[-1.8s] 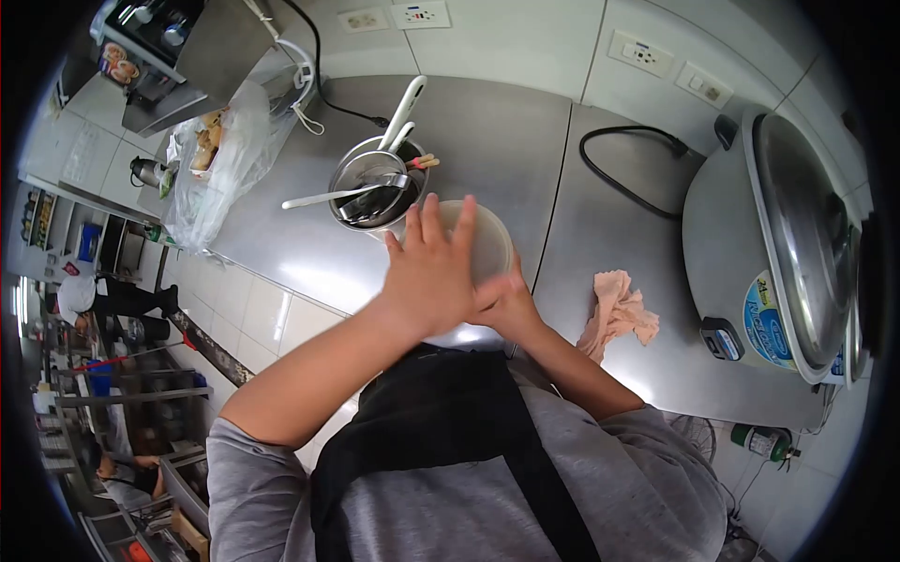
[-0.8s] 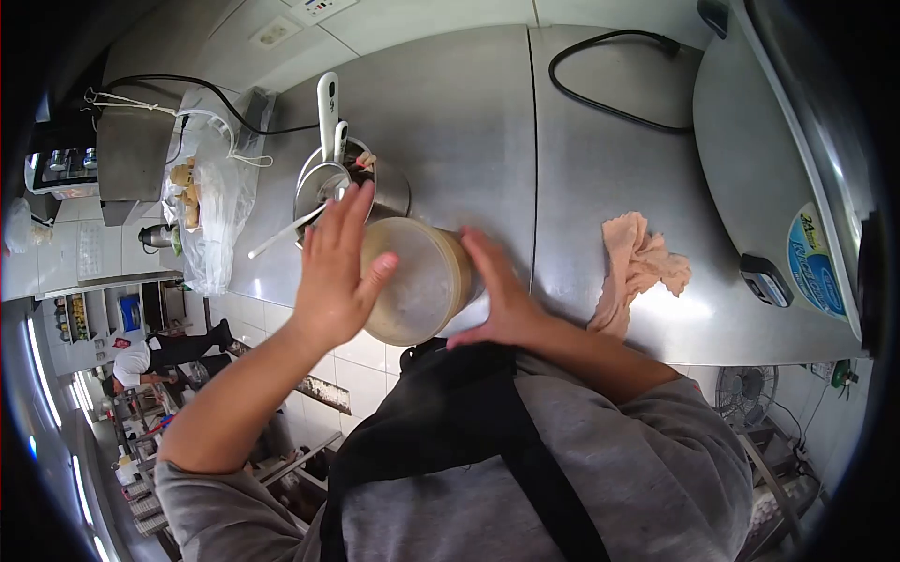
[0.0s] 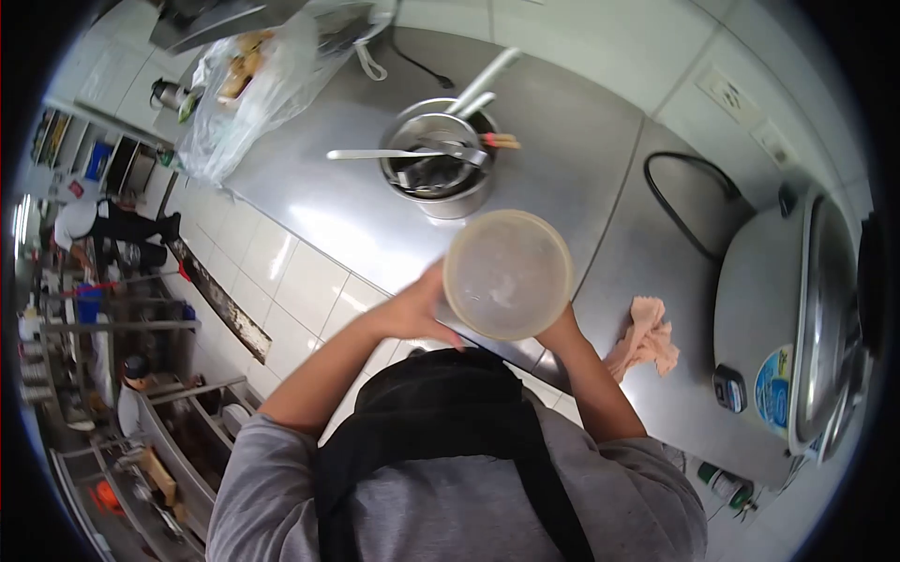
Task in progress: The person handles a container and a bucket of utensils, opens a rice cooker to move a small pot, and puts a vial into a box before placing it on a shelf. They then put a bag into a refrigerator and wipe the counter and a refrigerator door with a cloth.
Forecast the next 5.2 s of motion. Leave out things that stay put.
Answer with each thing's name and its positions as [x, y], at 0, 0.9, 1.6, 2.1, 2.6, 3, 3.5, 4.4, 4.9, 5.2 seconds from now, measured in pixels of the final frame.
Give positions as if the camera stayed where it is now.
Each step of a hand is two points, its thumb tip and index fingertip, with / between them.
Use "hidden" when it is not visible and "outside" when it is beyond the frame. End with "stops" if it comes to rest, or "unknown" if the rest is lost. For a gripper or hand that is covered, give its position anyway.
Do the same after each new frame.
tan plastic container: [506, 281] [213, 266] [133, 240] [131, 223] [155, 188] [201, 171] hidden hidden hidden hidden
translucent round plastic lid: [508, 274] [195, 259] [122, 240] [123, 220] [149, 184] [195, 167] hidden hidden hidden hidden
left hand: [464, 338]/[469, 249] [134, 302]/[144, 271] [102, 246]/[114, 247] [112, 221]/[122, 219] [144, 188]/[150, 186] [193, 171]/[198, 170] [225, 159]/[230, 162] [164, 214]/[167, 213] [183, 239]/[186, 239] [251, 213]/[257, 215]
right hand: [497, 329]/[522, 246] [215, 302]/[206, 275] [146, 246]/[139, 222] [138, 226]/[135, 206] [161, 153]/[157, 140] [178, 139]/[174, 132] [179, 139]/[175, 132] [161, 264]/[168, 260] [184, 325]/[196, 329] [230, 432]/[229, 437]

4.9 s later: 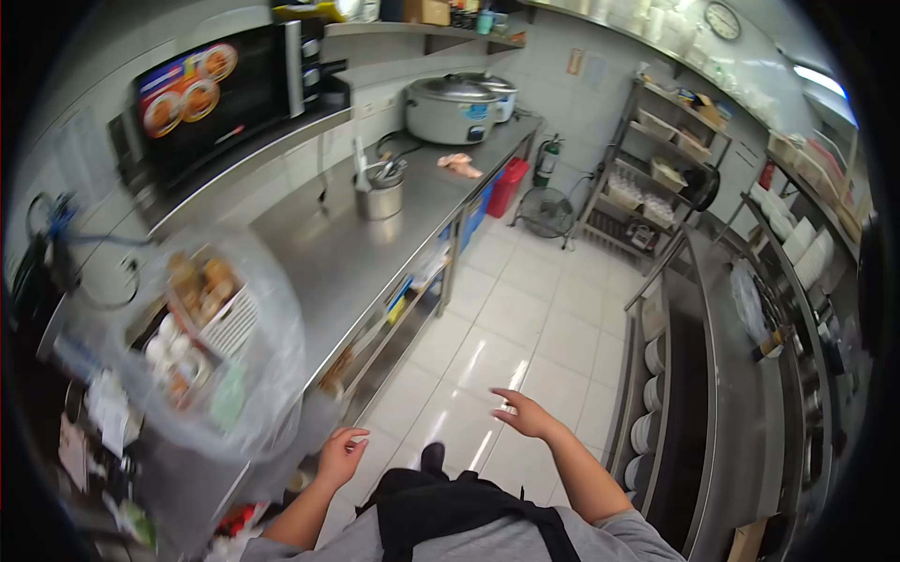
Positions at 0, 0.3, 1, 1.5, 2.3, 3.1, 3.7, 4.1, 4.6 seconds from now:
steel bucket with rice paddles: [380, 194] [380, 194] [387, 190] [389, 181] [491, 164] [543, 163] [543, 163] [532, 153] [533, 132]
small steel pot with utensils: [382, 174] [382, 174] [376, 175] [384, 167] [494, 157] [541, 157] [543, 157] [536, 146] [547, 118]
steel rice cooker lid with white handle: [485, 83] [485, 83] [485, 83] [485, 83] [481, 86] [447, 85] [458, 85] stops
left hand: [366, 439]/[367, 431] [377, 269]/[379, 267] [375, 195]/[377, 198] [390, 185]/[387, 187] [507, 163]/[499, 167] [554, 161]/[549, 166] [557, 162]/[552, 168] [546, 154]/[537, 161] [547, 134]/[533, 138]
right hand: [493, 410]/[494, 386] [620, 480]/[628, 483] [629, 294]/[633, 293] [530, 195]/[524, 192] [484, 71]/[481, 72] [454, 63]/[452, 67] [475, 63]/[471, 58] [535, 120]/[532, 120] [534, 117]/[532, 119]

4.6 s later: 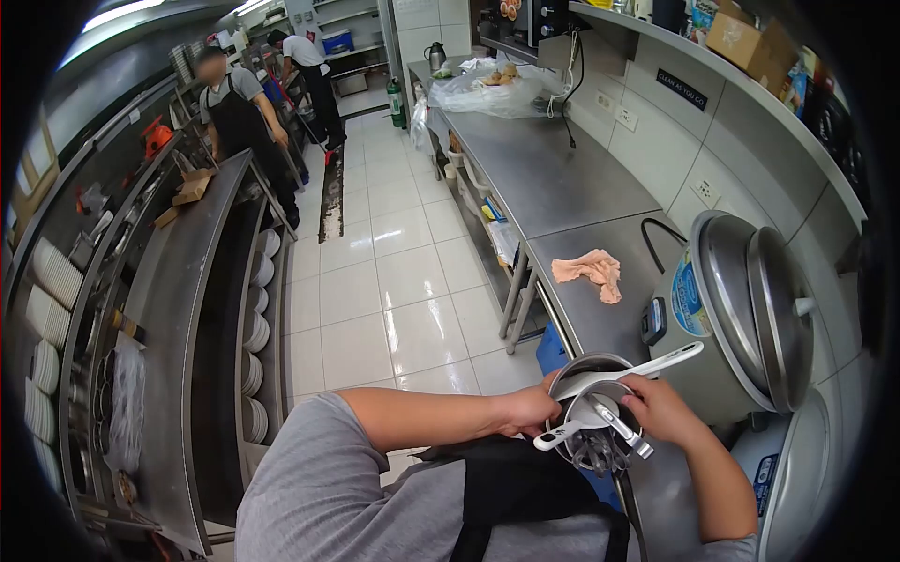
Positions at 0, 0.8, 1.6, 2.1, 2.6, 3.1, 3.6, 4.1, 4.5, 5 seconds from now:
steel bucket with rice paddles: [591, 396] [679, 474] [685, 474] [731, 534] hidden [794, 491] [803, 486] [803, 486] hidden hidden
small steel pot with utensils: [600, 431] hidden [787, 457] [787, 457] [787, 457] [787, 457] [787, 457] [787, 457] hidden hidden
steel rice cooker lid with white handle: [782, 316] [782, 316] [782, 316] [782, 316] [782, 316] [782, 316] [782, 316] [779, 318] [823, 426] [796, 479]
left hand: [556, 415]/[568, 376] [665, 490]/[666, 474] [683, 492]/[682, 469] [739, 528]/[736, 512] [762, 495]/[761, 477] [604, 436]/[616, 405] [513, 398]/[517, 373] [532, 386]/[539, 358] [534, 385]/[548, 358] [595, 390]/[610, 363]

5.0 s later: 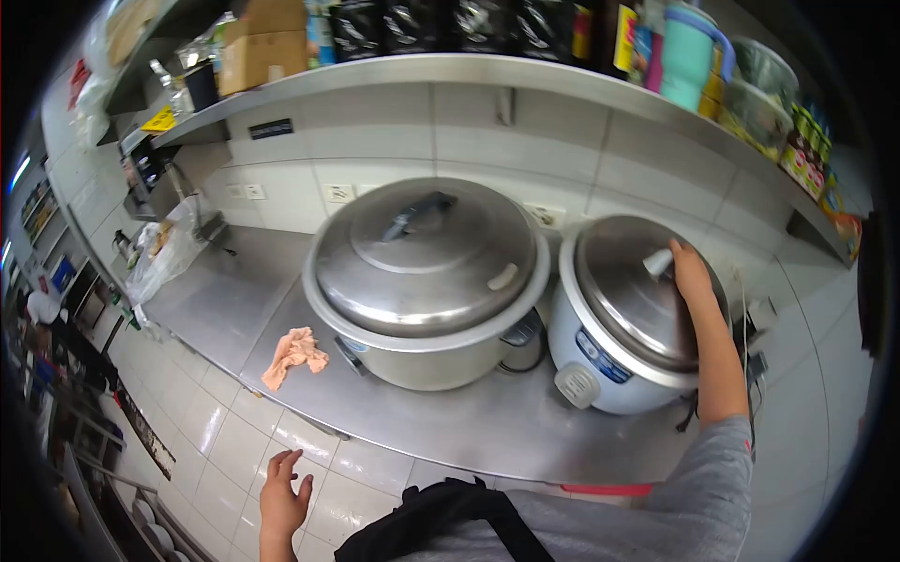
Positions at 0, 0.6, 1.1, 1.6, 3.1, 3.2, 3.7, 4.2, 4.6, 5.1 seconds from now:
steel rice cooker lid with white handle: [650, 289] [674, 288] stops
small cardboard box: [263, 49] [254, 54] [237, 51] [208, 321] [236, 323] stops
clear plastic vial: hidden hidden hidden hidden [216, 317] [204, 305] [138, 331] [98, 402] [84, 422] [74, 438]
red vial cap: hidden hidden hidden hidden [213, 316] [202, 299] [129, 320] [91, 400] [74, 447] [63, 433]
left hand: [310, 477]/[298, 451] [194, 500]/[181, 484] [162, 467]/[154, 451] [180, 331]/[179, 307] [197, 344]/[200, 330] [183, 331]/[186, 317] [128, 326]/[134, 316] [93, 400]/[91, 396] [71, 446]/[69, 447] [63, 430]/[64, 426]
right hand: [681, 254]/[675, 244] [226, 62]/[226, 36] [199, 68]/[200, 51] [208, 341]/[211, 334] [215, 319]/[216, 307] [201, 311]/[203, 295] [140, 312]/[136, 334] [93, 398]/[98, 410] [79, 463]/[78, 459] [74, 443]/[70, 432]

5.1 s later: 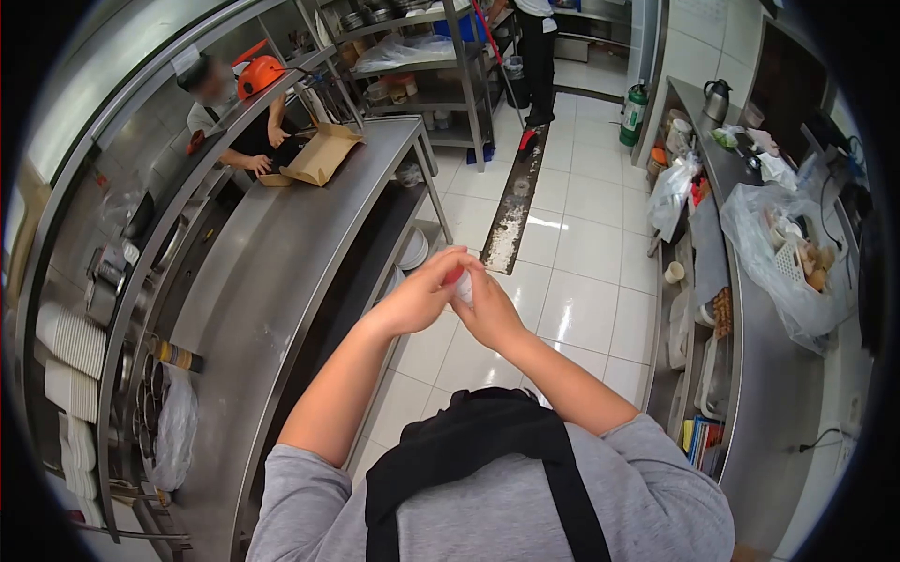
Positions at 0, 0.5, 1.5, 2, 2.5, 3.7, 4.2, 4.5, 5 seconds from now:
small cardboard box: outside outside outside outside outside outside [753, 494] [756, 456] [752, 445]
clear plastic vial: [464, 287] [409, 202] hidden hidden hidden hidden hidden hidden hidden
red vial cap: [451, 277] [386, 203] hidden hidden hidden hidden hidden hidden hidden
left hand: [463, 280]/[475, 268] [403, 191]/[394, 184] unknown
right hand: [454, 293]/[469, 263] [407, 212]/[412, 185] unknown

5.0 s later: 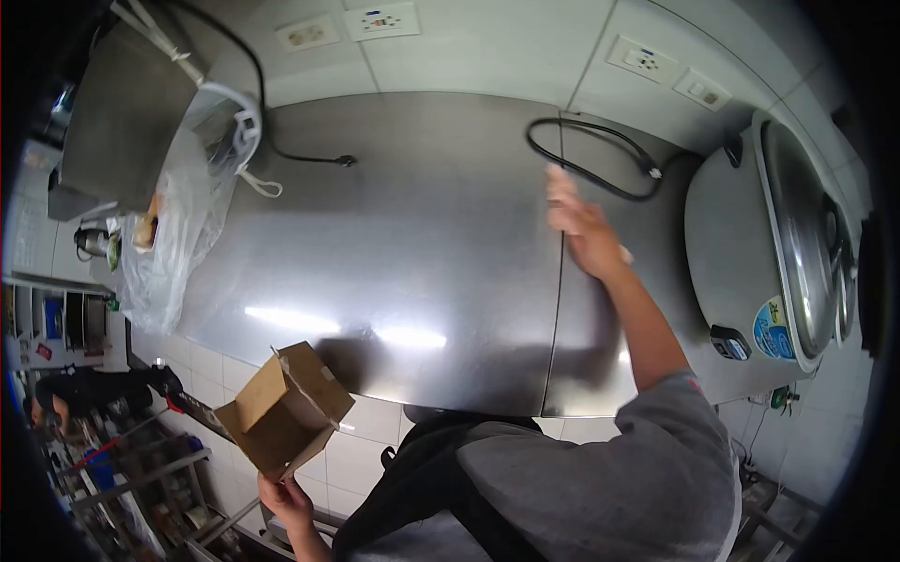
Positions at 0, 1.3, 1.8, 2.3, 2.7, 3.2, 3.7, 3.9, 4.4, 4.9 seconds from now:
small cardboard box: [285, 410] [194, 417] [165, 398] [166, 330] [190, 286] stops
pink cloth: [565, 201] [481, 337] [296, 146] [242, 305] [268, 286] [268, 286] [268, 286] [268, 286] [268, 286] hidden
black microwave power cord: [278, 152] [278, 152] [278, 152] [278, 152] [278, 152] [296, 109] hidden hidden hidden hidden
left hand: [283, 468]/[281, 464] [200, 462]/[200, 464] [172, 440]/[166, 438] [162, 378]/[158, 376] [178, 337]/[165, 325] [181, 373]/[154, 357] [169, 374]/[146, 360] [170, 376]/[149, 361] [164, 399]/[147, 387] [175, 493]/[168, 491]
right hand: [581, 217]/[570, 193] [449, 374]/[456, 342] [278, 173]/[279, 146] [240, 316]/[227, 301] [346, 152]/[324, 163] [415, 48]/[399, 57] unknown

